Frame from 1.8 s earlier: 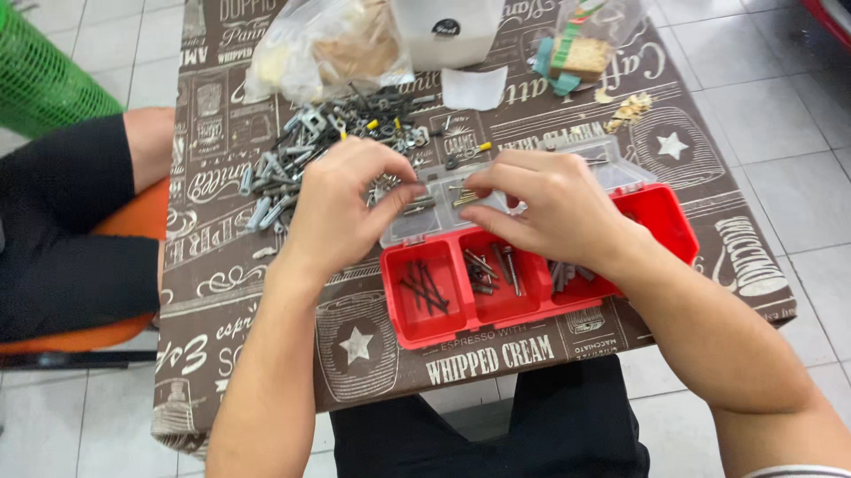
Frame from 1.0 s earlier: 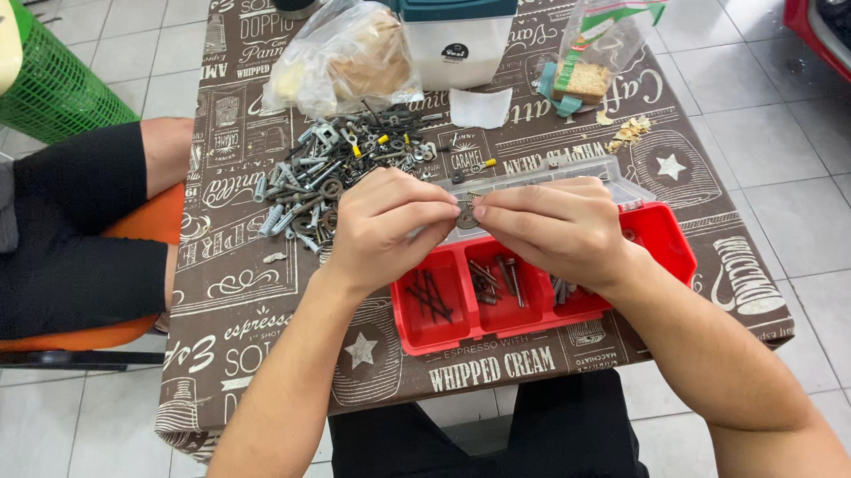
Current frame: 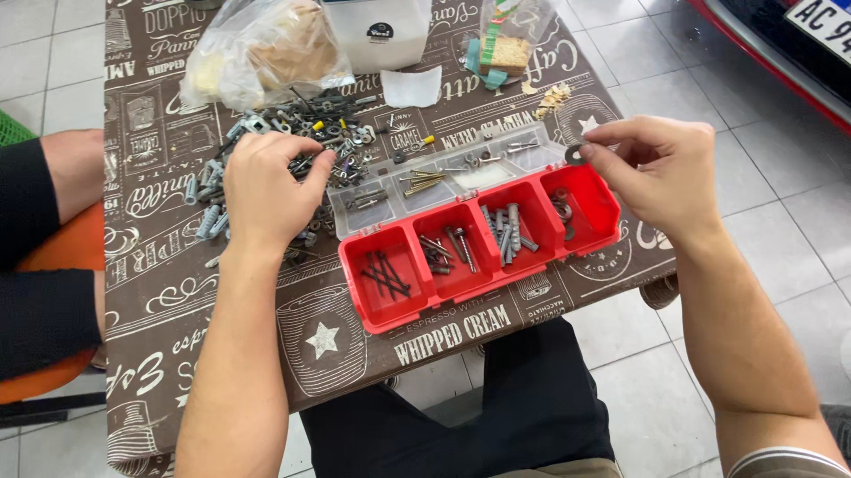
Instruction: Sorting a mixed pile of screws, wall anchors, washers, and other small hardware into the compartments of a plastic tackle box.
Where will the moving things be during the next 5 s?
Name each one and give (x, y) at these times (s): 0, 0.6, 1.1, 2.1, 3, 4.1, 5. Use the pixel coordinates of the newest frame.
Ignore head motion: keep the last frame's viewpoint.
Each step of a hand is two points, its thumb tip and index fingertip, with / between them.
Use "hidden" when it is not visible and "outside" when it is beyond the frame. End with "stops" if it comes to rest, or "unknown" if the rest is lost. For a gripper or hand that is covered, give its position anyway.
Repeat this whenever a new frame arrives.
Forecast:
small metal screw: hidden hidden hidden hidden (412, 180) (509, 169) hidden
left hand: (331, 159)/(319, 160) (291, 170)/(299, 168) (289, 188)/(286, 184) (307, 157)/(313, 159) (409, 194)/(412, 187) (377, 183)/(374, 189) (336, 168)/(323, 176)
right hand: (588, 151)/(589, 147) (562, 166)/(561, 173) (438, 172)/(435, 176) (430, 176)/(431, 181) (426, 183)/(422, 182) (517, 169)/(509, 179) (542, 173)/(528, 175)

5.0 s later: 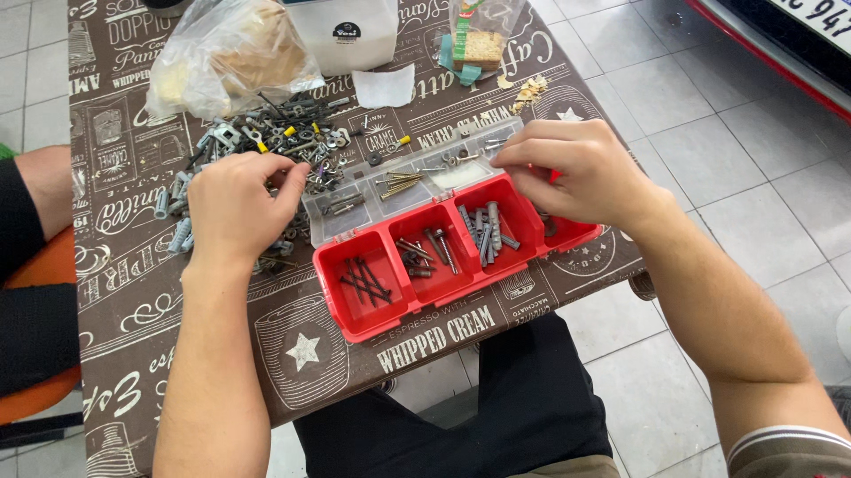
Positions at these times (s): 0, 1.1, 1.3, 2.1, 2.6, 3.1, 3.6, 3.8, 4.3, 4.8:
gray wall anchor: hidden hidden hidden (319, 184) (398, 203) (474, 194) hidden hidden hidden hidden
left hand: (304, 173)/(292, 181) (205, 243)/(188, 234) (176, 244)/(191, 238) (315, 200)/(311, 192) (385, 218)/(381, 206) (334, 171)/(335, 167) (243, 180)/(208, 166) (234, 186)/(190, 186) (186, 192)/(192, 196) (196, 256)/(165, 249)
right hand: (510, 169)/(495, 171) (423, 317)/(415, 265) (419, 314)/(411, 262) (420, 297)/(394, 224) (422, 211)/(423, 201) (474, 191)/(459, 196) (454, 176)/(453, 182) (456, 176)/(454, 183) (459, 162)/(457, 164) (490, 169)/(481, 168)

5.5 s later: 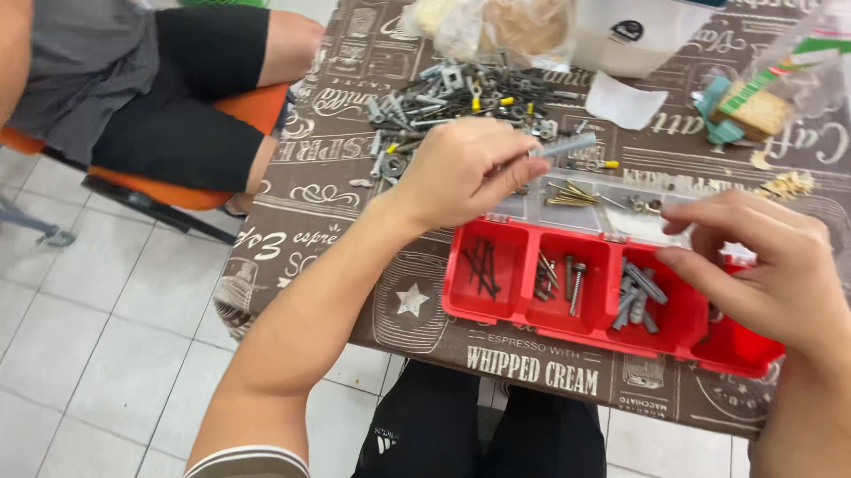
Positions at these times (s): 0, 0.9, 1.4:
gray wall anchor: (564, 146) (655, 270) (639, 277)
left hand: (545, 174)/(538, 164) (534, 165)/(536, 145) (466, 126)/(455, 135)
right hand: (664, 253)/(669, 225) (694, 271)/(671, 265) (662, 250)/(654, 245)

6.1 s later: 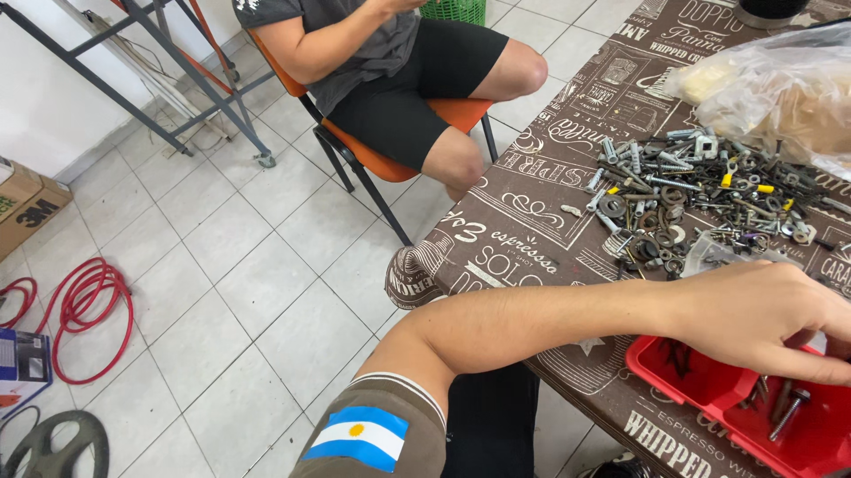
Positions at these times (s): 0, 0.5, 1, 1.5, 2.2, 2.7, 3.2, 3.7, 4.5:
dark metal bolt: hidden hidden hidden hidden outside outside (787, 395) stops
left hand: outside/(834, 379) outside outside outside outside outside outside/(805, 393) (842, 247)/(796, 258) (736, 223)/(723, 229)

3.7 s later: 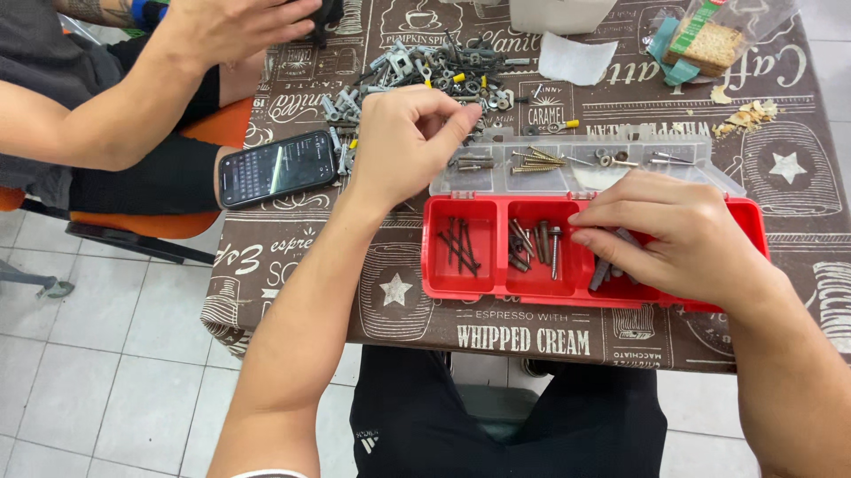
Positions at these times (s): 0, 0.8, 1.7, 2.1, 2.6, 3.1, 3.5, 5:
yellow-tipped fastener: (427, 82) (427, 82) (427, 82) (463, 109) (527, 158) (532, 113) (544, 124) hidden
left hand: (477, 116)/(463, 139) (437, 124)/(435, 134) (436, 116)/(436, 100) (416, 90)/(425, 87) (526, 177)/(537, 149) (500, 141)/(499, 105) (425, 97)/(425, 81) (433, 95)/(452, 93)
right hand: (579, 244)/(576, 232) (582, 243)/(581, 239) (580, 245)/(577, 241) (580, 245)/(578, 242) (592, 209)/(593, 191) (548, 115)/(541, 113) (550, 116)/(549, 105) unknown

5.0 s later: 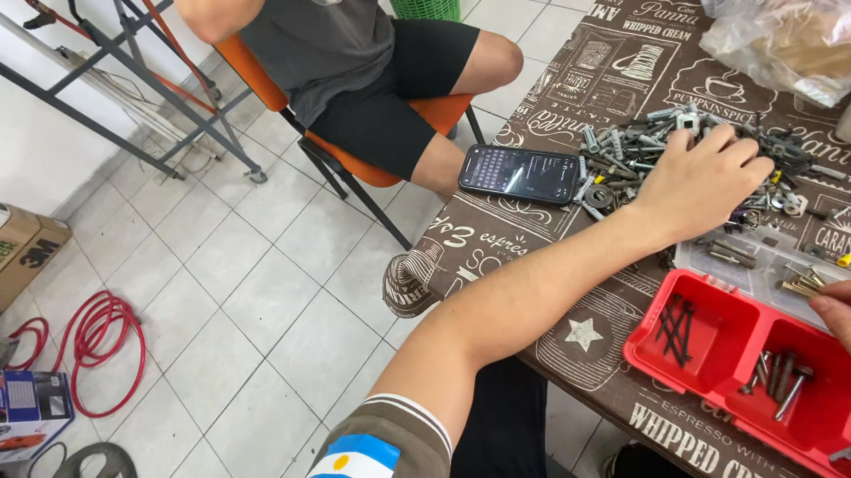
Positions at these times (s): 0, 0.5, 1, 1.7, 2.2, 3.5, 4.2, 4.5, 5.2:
yellow-tipped fastener: hidden hidden (820, 233) (822, 274) (820, 273) (832, 260) (838, 264) outside outside
left hand: (730, 167)/(756, 174) (741, 165)/(749, 182) (818, 254)/(845, 237) (826, 289)/(837, 281) (831, 294)/(839, 292) (828, 286)/(836, 281) (830, 287)/(844, 277) (836, 260)/(847, 252) (808, 226)/(816, 227)

